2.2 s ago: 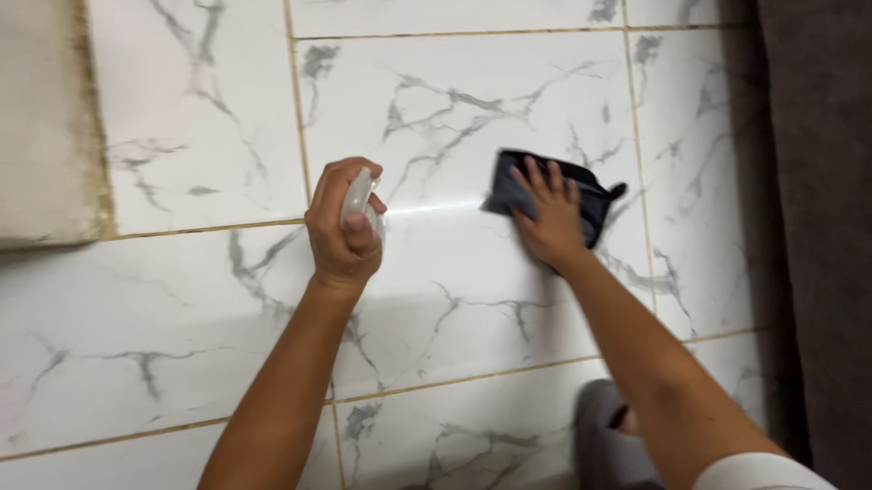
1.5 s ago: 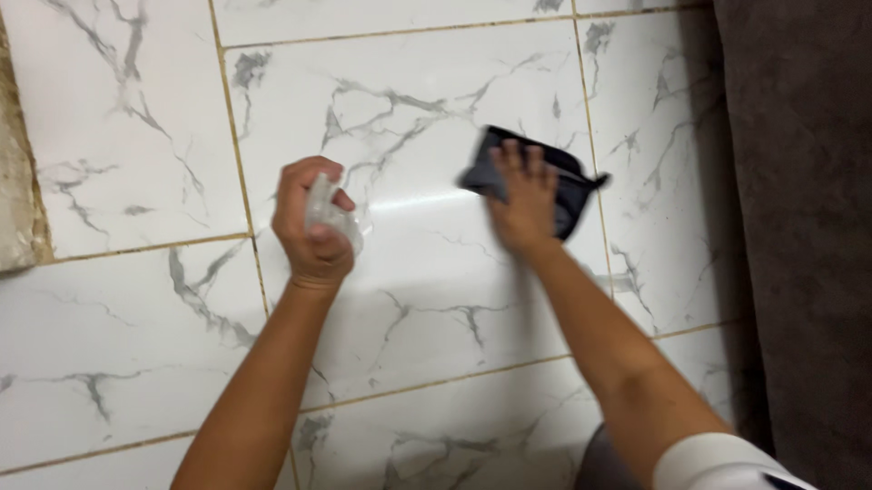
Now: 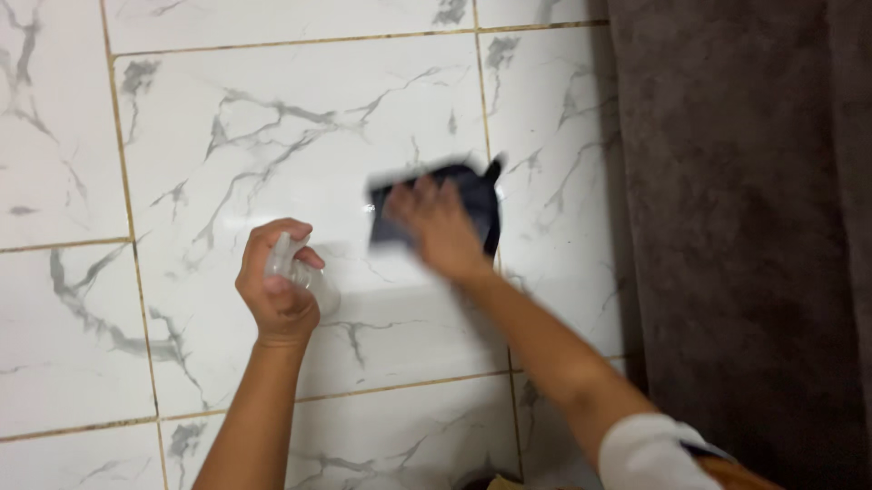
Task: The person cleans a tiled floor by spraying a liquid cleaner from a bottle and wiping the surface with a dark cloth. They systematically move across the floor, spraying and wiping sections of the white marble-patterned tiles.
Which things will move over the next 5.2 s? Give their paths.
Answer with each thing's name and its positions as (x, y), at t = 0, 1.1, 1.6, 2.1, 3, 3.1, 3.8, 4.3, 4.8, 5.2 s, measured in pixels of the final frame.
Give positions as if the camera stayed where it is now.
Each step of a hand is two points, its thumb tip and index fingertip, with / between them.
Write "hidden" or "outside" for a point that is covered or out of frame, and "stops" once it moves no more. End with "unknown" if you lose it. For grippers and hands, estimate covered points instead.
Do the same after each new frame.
clear plastic spray bottle: (305, 276) (357, 256) (350, 257) (334, 273) (269, 291) (263, 275) (240, 267) (224, 272) (235, 274) (243, 276)
dark cleaning cloth: (436, 214) (607, 191) (595, 182) (473, 190) (552, 150) (506, 145) (438, 126) (478, 103) (525, 192) (416, 224)
left hand: (267, 286)/(302, 236) (314, 245)/(346, 206) (310, 252)/(343, 212) (287, 281)/(332, 232) (229, 256)/(264, 237) (210, 252)/(250, 226) (189, 279)/(228, 229) (172, 303)/(217, 239) (181, 300)/(224, 237) (194, 298)/(226, 238)
right hand: (415, 240)/(390, 205) (588, 181)/(606, 186) (565, 169)/(600, 139) (445, 216)/(440, 171) (507, 147)/(523, 106) (462, 154)/(487, 110) (395, 146)/(389, 102) (431, 111)/(438, 63) (492, 202)/(491, 156) (399, 258)/(371, 222)

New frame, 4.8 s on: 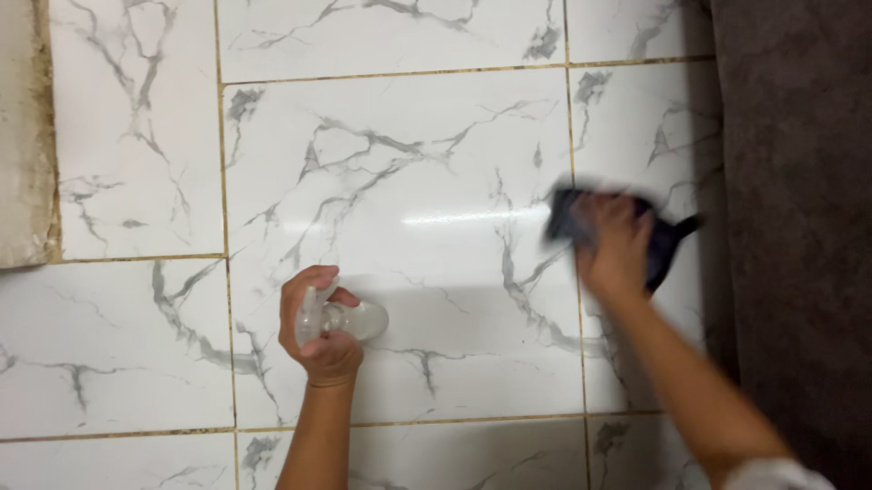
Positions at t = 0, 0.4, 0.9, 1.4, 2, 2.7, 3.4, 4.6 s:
clear plastic spray bottle: (342, 318) (349, 321) (359, 311) (356, 311) (355, 340) (258, 433) (286, 457) (297, 473)
dark cleaning cloth: (617, 234) (497, 260) (661, 130) (481, 162) (531, 200) (543, 227) (602, 340) (485, 329)
left hand: (300, 349)/(328, 277) (312, 348)/(329, 278) (316, 342)/(334, 273) (316, 342)/(335, 273) (330, 386)/(338, 303) (202, 439)/(241, 367) (276, 390)/(306, 382) (290, 409)/(316, 394)
right hand: (578, 241)/(582, 194) (477, 293)/(452, 256) (623, 106)/(650, 79) (443, 189)/(434, 142) (487, 224)/(483, 179) (495, 237)/(496, 196) (558, 335)/(567, 295) (445, 336)/(453, 302)

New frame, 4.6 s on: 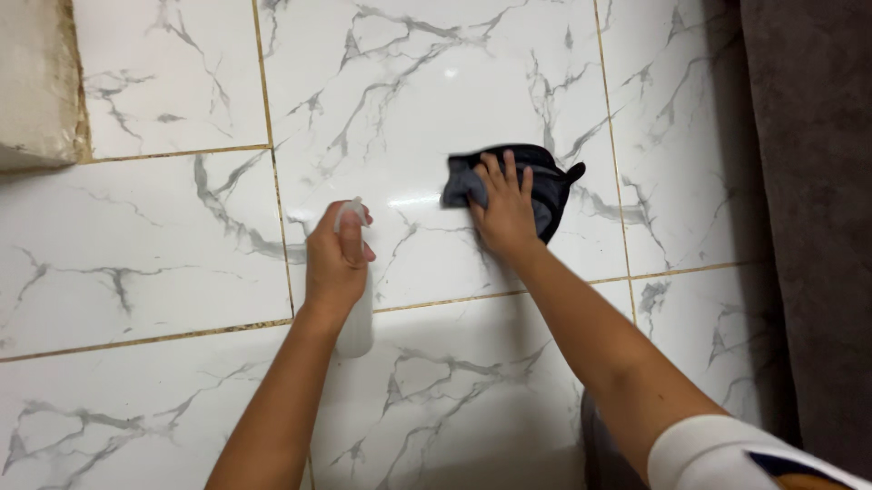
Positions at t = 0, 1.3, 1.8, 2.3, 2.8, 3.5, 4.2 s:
clear plastic spray bottle: (356, 282) (337, 272) (332, 271) (340, 277) (360, 271) (329, 295) (370, 251)
dark cleaning cloth: (508, 191) (507, 213) (501, 215) (505, 218) (602, 190) (604, 195) (527, 225)
left hand: (351, 209)/(367, 217) (345, 220)/(350, 214) (336, 219)/(346, 218) (350, 219)/(354, 219) (381, 231)/(370, 237) (322, 209)/(337, 224) (395, 207)/(387, 206)
right hand: (470, 202)/(477, 167) (468, 226)/(474, 188) (462, 227)/(471, 188) (469, 233)/(474, 194) (560, 187)/(583, 155) (562, 196)/(577, 160) (498, 243)/(489, 202)

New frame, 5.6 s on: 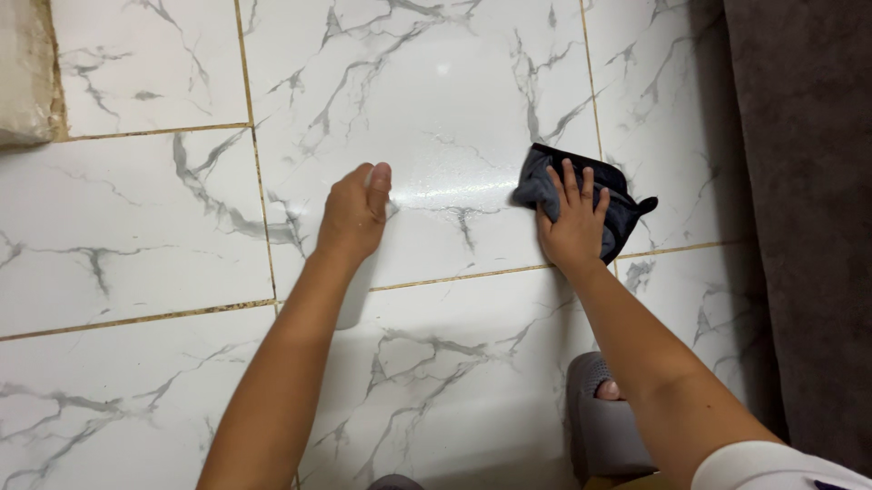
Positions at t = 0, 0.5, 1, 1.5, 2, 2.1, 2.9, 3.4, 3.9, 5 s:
clear plastic spray bottle: (361, 261) (279, 256) (267, 255) (272, 260) (271, 266) (271, 269) (192, 298) (121, 344) (80, 393) (136, 328)
dark cleaning cloth: (579, 200) (558, 180) (502, 182) (495, 189) (495, 194) (492, 216) (535, 172) (332, 310) (268, 277) (308, 205)
left hand: (384, 165)/(383, 195) (225, 182)/(265, 190) (225, 194)/(259, 194) (256, 201)/(275, 199) (249, 202)/(270, 198) (248, 201)/(272, 199) (106, 245)/(164, 230) (41, 306)/(101, 274) outside/(60, 325) (118, 326)/(150, 290)
right hand: (539, 207)/(551, 168) (504, 177)/(518, 148) (457, 200)/(459, 164) (452, 200)/(456, 169) (449, 213)/(450, 178) (451, 240)/(447, 206) (488, 174)/(498, 132) (340, 350)/(285, 330) (257, 316)/(207, 294) (302, 239)/(261, 210)

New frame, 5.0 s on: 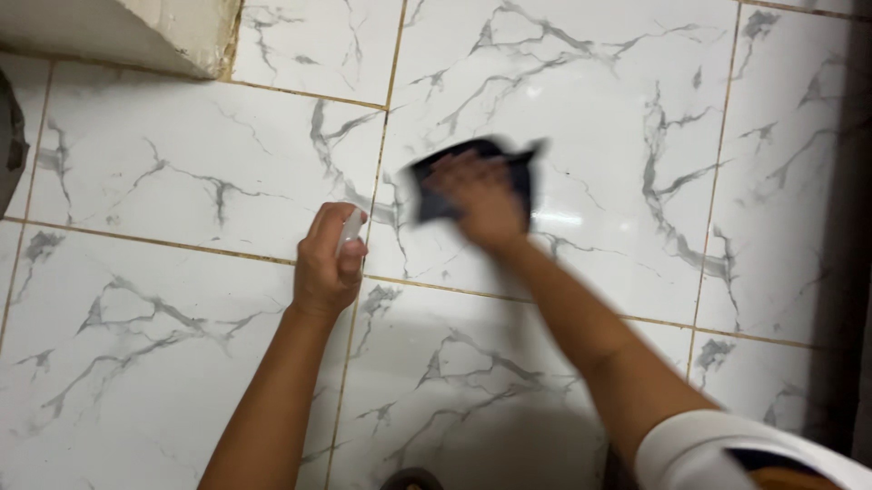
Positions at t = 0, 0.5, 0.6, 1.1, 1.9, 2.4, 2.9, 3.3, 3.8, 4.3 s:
clear plastic spray bottle: (349, 245) (437, 254) (455, 250) (518, 279) (530, 287) (526, 248) (464, 162) (458, 161) (401, 198) (340, 244)
dark cleaning cloth: (473, 185) (602, 213) (548, 232) (687, 205) (647, 225) (673, 113) (625, 89) (544, 191) (547, 103) (451, 74)
left hand: (352, 237)/(356, 217) (440, 227)/(440, 200) (454, 228)/(453, 202) (511, 264)/(501, 229) (530, 277)/(514, 249) (515, 214)/(507, 196) (456, 109)/(453, 108) (439, 105)/(445, 111) (368, 137)/(380, 142) (298, 194)/(316, 187)
right hand: (454, 215)/(431, 178) (565, 230)/(570, 181) (518, 272)/(503, 225) (642, 230)/(643, 183) (613, 261)/(603, 217) (619, 133)/(622, 85) (594, 118)/(579, 79) (533, 236)/(496, 208) (511, 134)/(496, 93) (426, 107)/(400, 67)

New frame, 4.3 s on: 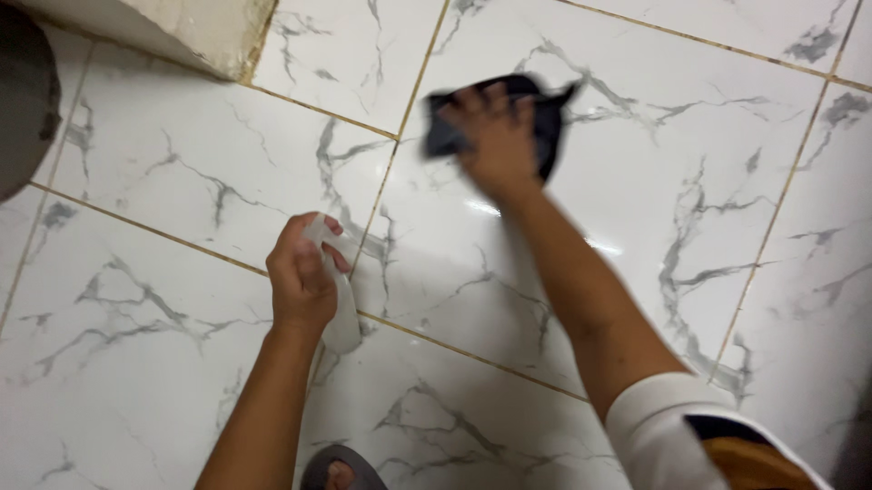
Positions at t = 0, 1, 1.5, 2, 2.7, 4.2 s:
clear plastic spray bottle: (335, 286) (371, 289) (328, 297) (383, 293) (364, 306) (538, 286)
dark cleaning cloth: (495, 127) (807, 184) (497, 97) (763, 184) (461, 296) (768, 325)
left hand: (301, 239)/(330, 222) (336, 244)/(367, 226) (282, 269)/(324, 244) (340, 264)/(377, 241) (323, 275)/(358, 249) (538, 252)/(528, 226)
right hand: (464, 154)/(446, 111) (756, 153)/(804, 128) (450, 125)/(445, 76) (722, 193)/(737, 150) (447, 338)/(419, 301) (715, 331)/(747, 277)

